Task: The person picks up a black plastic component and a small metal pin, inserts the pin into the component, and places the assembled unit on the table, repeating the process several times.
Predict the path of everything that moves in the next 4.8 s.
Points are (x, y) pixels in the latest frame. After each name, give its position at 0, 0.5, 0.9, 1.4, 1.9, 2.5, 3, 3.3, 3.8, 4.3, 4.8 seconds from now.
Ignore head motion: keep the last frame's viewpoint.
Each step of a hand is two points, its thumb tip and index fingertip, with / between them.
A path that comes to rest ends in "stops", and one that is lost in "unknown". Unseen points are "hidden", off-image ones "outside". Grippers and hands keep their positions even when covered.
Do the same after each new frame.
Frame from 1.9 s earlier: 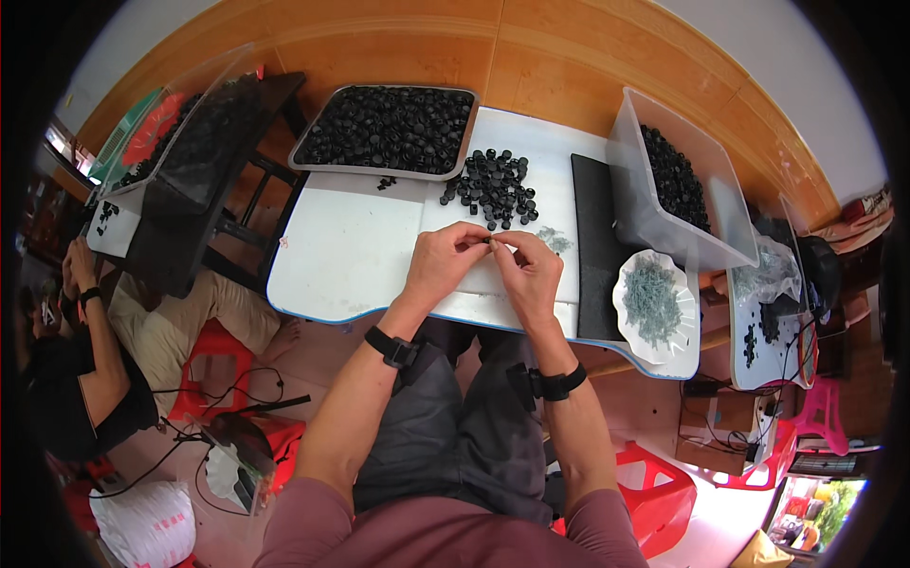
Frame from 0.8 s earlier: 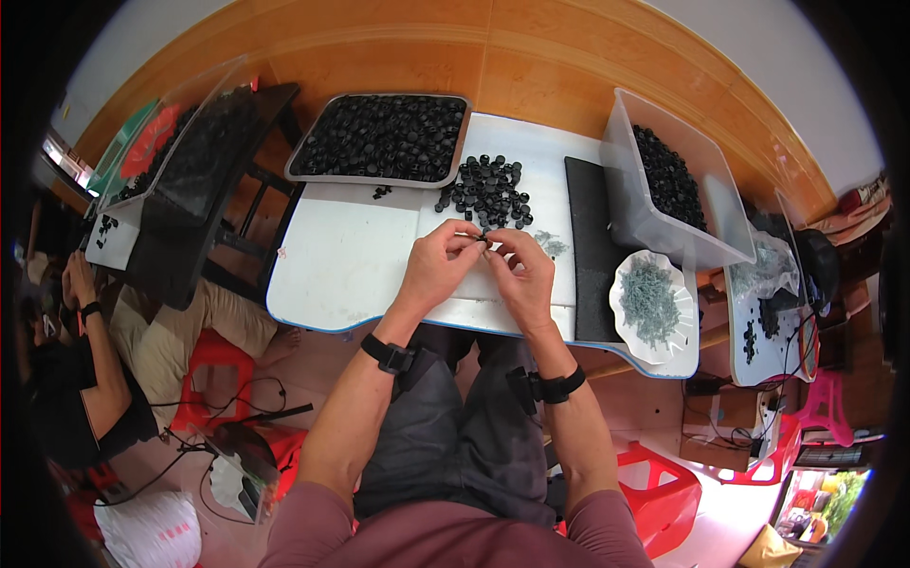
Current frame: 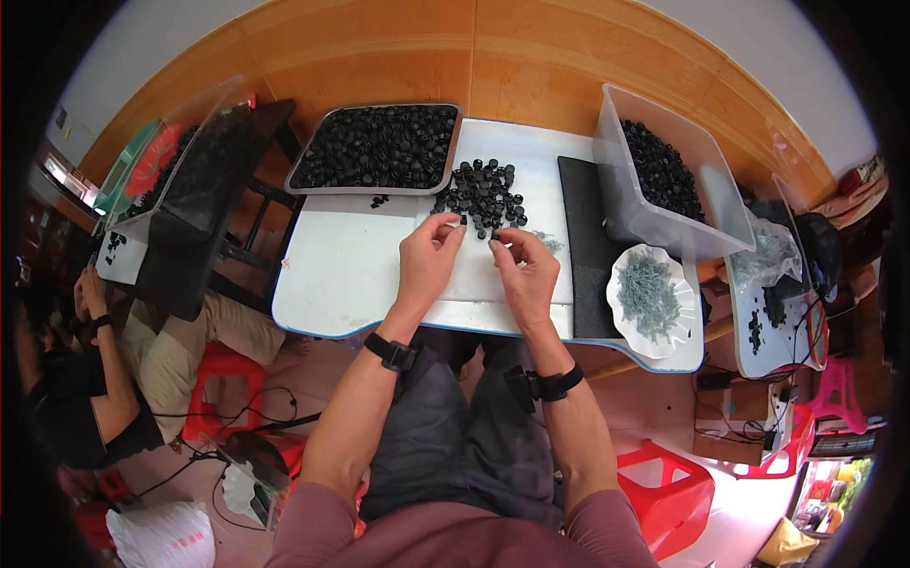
small black plastic cap: (462, 219) (462, 226) (461, 243) (470, 246) stops
left hand: (468, 233)/(466, 223) (457, 233)/(456, 218) (457, 249)/(462, 232) (469, 253)/(466, 239) (472, 256)/(470, 236) stops

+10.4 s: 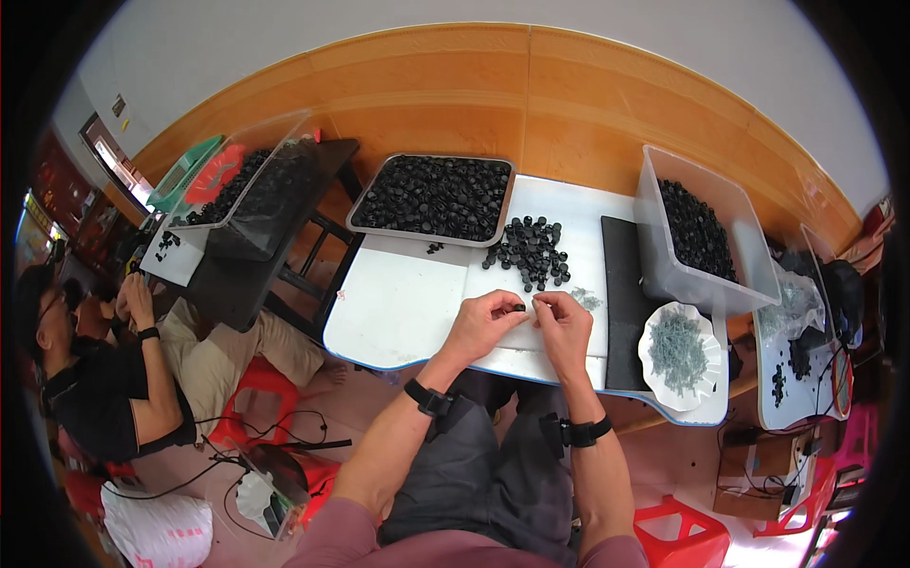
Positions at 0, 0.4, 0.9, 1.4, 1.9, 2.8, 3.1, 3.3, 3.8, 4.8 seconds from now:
left hand: (523, 315)/(519, 304) (464, 212)/(453, 186) (485, 271)/(475, 260) (515, 300)/(516, 285) (521, 305)/(522, 290) (524, 307)/(523, 294) (522, 304)/(521, 292) (522, 304)/(519, 292) (518, 302)/(518, 290) (514, 309)/(515, 294)
right hand: (536, 302)/(536, 299) (538, 297)/(538, 293) (544, 296)/(544, 292) (567, 290)/(569, 285) (544, 295)/(543, 287) (531, 297)/(533, 294) (528, 299)/(530, 293) (536, 299)/(535, 291) (530, 305)/(526, 298) (525, 304)/(524, 297)

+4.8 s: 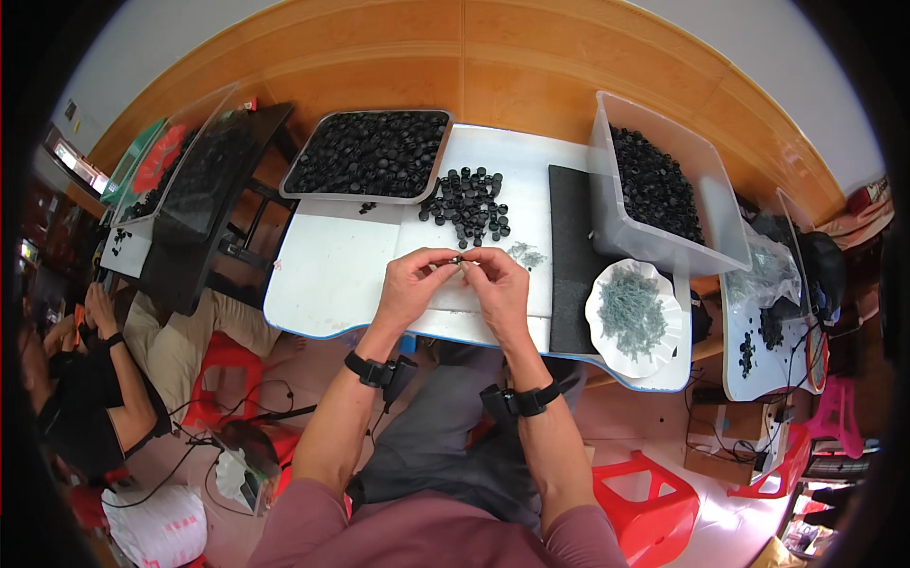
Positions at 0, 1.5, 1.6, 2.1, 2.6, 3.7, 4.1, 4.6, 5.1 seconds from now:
right hand: (465, 262)/(464, 255) (490, 253)/(491, 242) (489, 253)/(491, 242) (479, 257)/(482, 245) (470, 262)/(471, 253) (471, 263)/(470, 256) stops

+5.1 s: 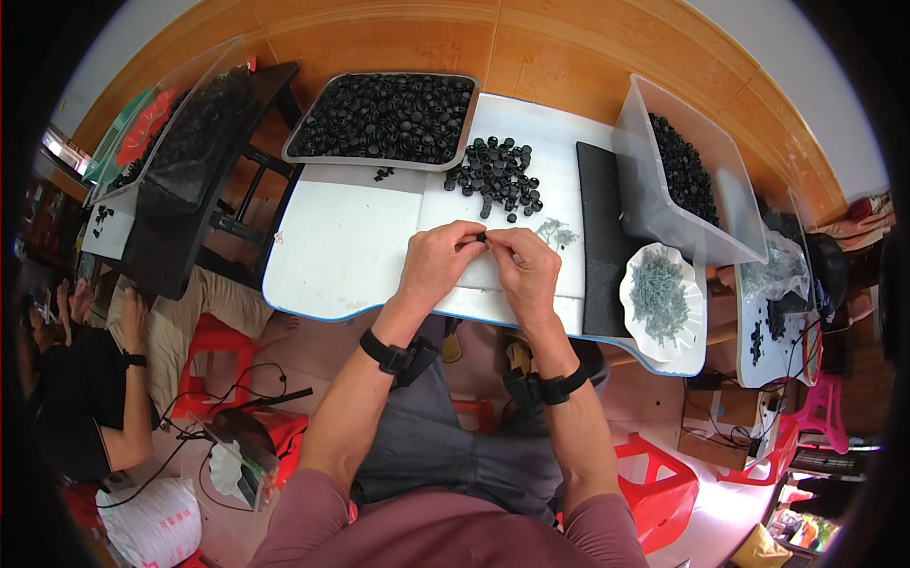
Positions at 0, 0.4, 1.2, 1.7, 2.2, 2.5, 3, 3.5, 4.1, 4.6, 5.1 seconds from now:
small black plastic cap: (481, 236) (474, 235) (474, 233) (471, 235) (454, 202) hidden hidden hidden hidden hidden hidden
small black plastic cap: hidden hidden hidden hidden hidden hidden (466, 190) (476, 218) (486, 219) stops
left hand: (481, 245)/(479, 228) (479, 243)/(476, 225) (478, 242)/(476, 227) (475, 244)/(472, 230) (456, 207)/(454, 196) (405, 119)/(397, 97) (468, 205)/(464, 190) (479, 225)/(475, 212) (486, 230)/(485, 212) stops
right hand: (495, 240)/(493, 234) (491, 242)/(485, 230) (503, 237)/(510, 211) (506, 236)/(508, 213) (519, 234)/(523, 214) (536, 230)/(545, 210) (534, 229)/(540, 214) (551, 226)/(556, 216) (555, 242)/(556, 238) stops

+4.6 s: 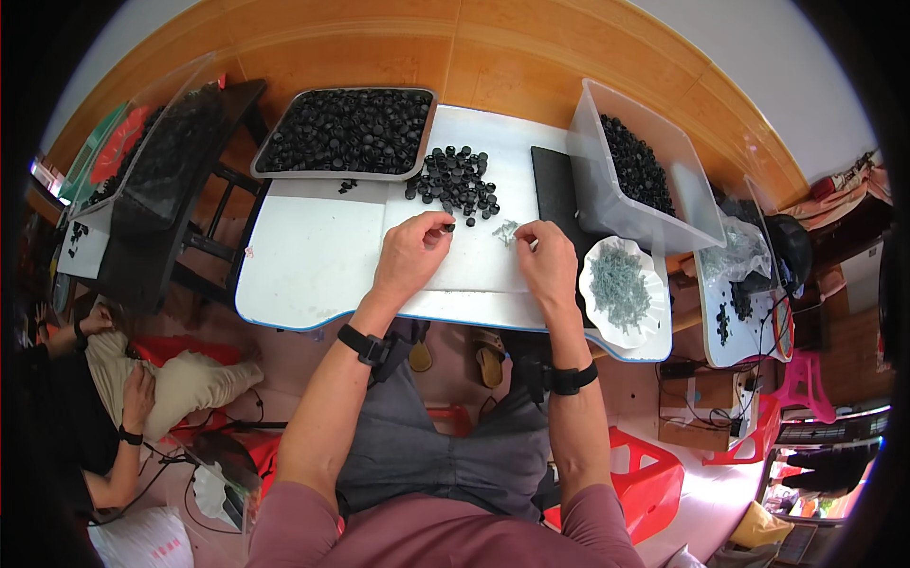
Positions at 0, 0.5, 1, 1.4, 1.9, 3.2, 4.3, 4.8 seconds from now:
small black plastic cap: (448, 227) (450, 229) (450, 231) (454, 233) (457, 238) (453, 235) (454, 239) (420, 197)
small metal pin: hidden hidden hidden (503, 247) (474, 235) (460, 241) (463, 239) (473, 229)
left hand: (449, 237)/(450, 221) (449, 237)/(451, 221) (450, 238)/(452, 222) (454, 241)/(453, 227) (456, 245)/(454, 231) (453, 242)/(451, 226) (456, 249)/(458, 230) (428, 205)/(419, 193)
right hand: (520, 241)/(521, 238) (521, 241)/(521, 239) (518, 244)/(518, 243) (516, 247)/(516, 246) (480, 235)/(479, 229) (470, 244)/(466, 235) (468, 243)/(470, 232) (475, 236)/(479, 226)

